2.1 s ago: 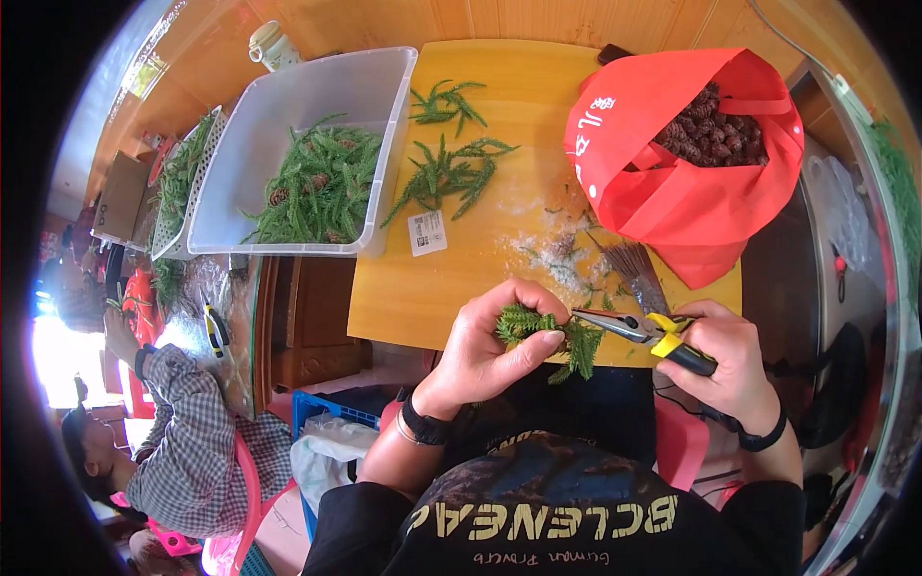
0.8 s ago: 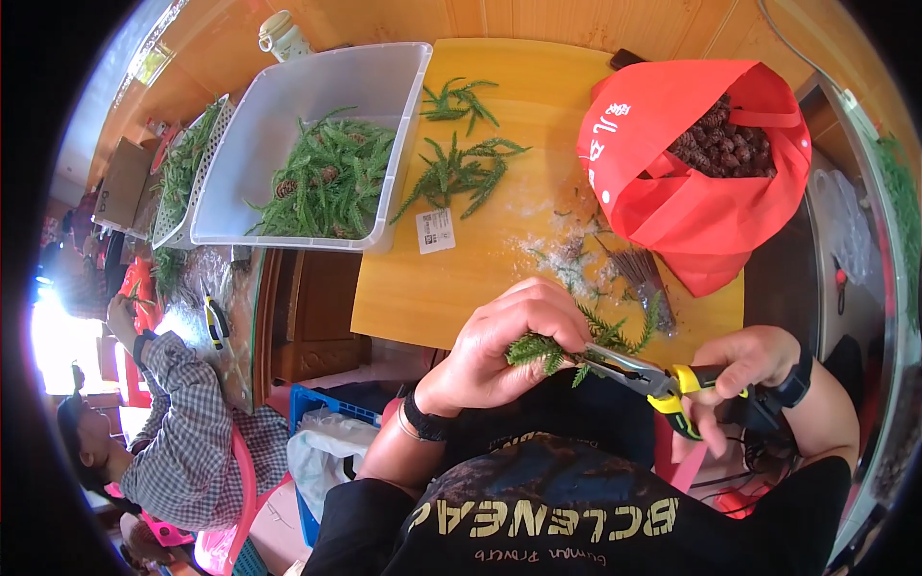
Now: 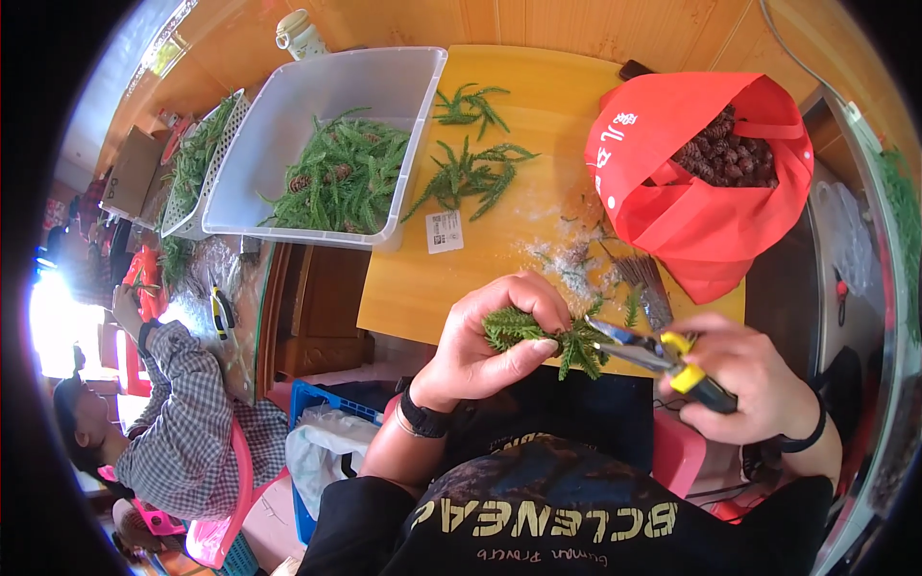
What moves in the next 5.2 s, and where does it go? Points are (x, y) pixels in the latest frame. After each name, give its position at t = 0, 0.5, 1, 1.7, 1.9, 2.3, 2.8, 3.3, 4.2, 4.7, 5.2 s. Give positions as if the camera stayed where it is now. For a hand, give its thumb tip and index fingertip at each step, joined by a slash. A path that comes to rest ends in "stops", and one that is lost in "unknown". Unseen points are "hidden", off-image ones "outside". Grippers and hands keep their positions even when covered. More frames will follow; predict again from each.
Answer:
yellow and black needle-nose pliers: (670, 360) (652, 337) (649, 339) (645, 332) (645, 331) (645, 338) (659, 322) (653, 335) (655, 353) stops
green fir sprig with pine cone: (550, 337) (550, 339) (552, 341) (555, 333) (555, 331) (557, 330) (570, 352) (558, 381) (557, 387) (563, 381) (567, 371)
left hand: (554, 348)/(545, 328) (557, 342)/(550, 327) (560, 341)/(557, 329) (564, 328)/(555, 320) (562, 324)/(557, 316) (565, 325)/(562, 311) (557, 345)/(551, 311) (541, 348)/(552, 333) (557, 353)/(565, 349) (549, 363)/(556, 336) (561, 381)/(559, 339)
right hand: (692, 414)/(684, 393) (677, 374)/(688, 352) (674, 369)/(685, 351) (675, 366)/(689, 347) (678, 364)/(691, 348) (669, 378)/(685, 356) (677, 370)/(684, 344) (671, 361)/(678, 339) (685, 376)/(699, 345) (677, 374)/(689, 352) (680, 376)/(688, 351)

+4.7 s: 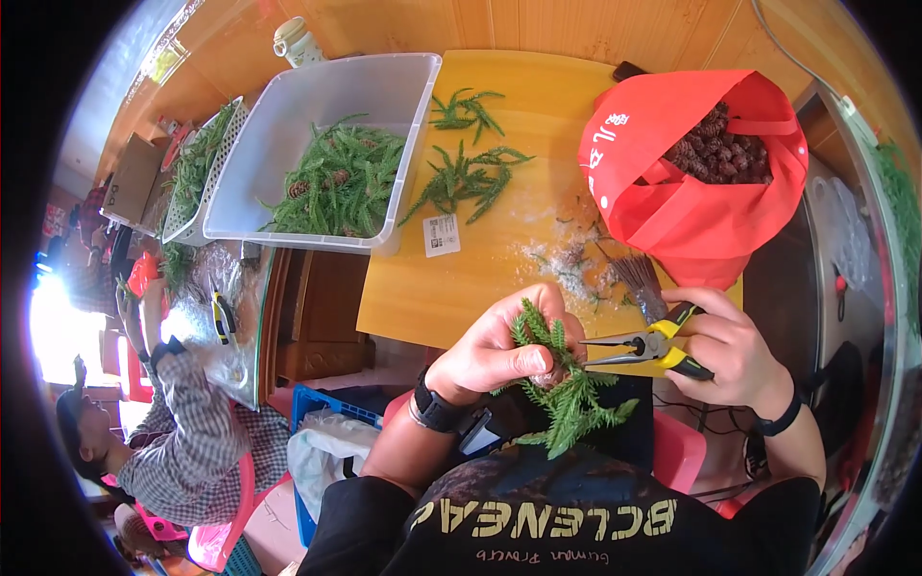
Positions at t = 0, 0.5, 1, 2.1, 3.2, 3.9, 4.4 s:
yellow and black needle-nose pliers: (660, 346) (658, 348) (655, 354) (656, 343) (640, 272) (657, 276) (676, 290)
green fir sprig with pine cone: (558, 379) (562, 368) (564, 369) (564, 352) (581, 325) (578, 330) (552, 326)
left hand: (543, 361)/(550, 335) (555, 378)/(553, 338) (556, 384)/(556, 341) (564, 367)/(555, 322) (583, 332)/(565, 289) (570, 334)/(560, 290) (535, 319)/(526, 268)
right hand: (673, 372)/(684, 349) (676, 374)/(683, 348) (679, 371)/(687, 353) (670, 373)/(687, 360) (610, 332)/(646, 335) (633, 336)/(635, 329) (672, 335)/(684, 327)

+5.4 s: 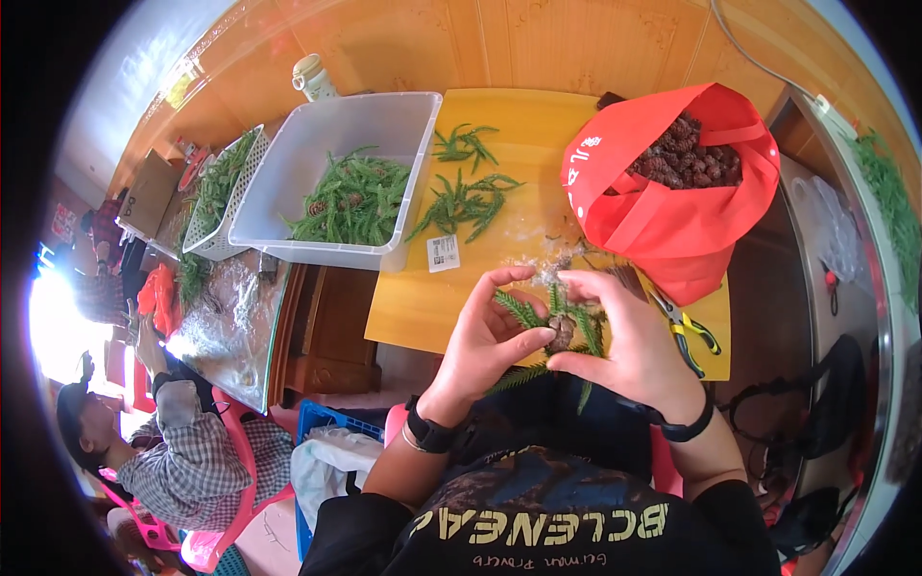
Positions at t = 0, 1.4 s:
green fir sprig with pine cone: (559, 333) (359, 190)
left hand: (548, 334)/(526, 270) (487, 274)/(485, 255)
right hand: (561, 358)/(573, 280) (634, 368)/(636, 332)

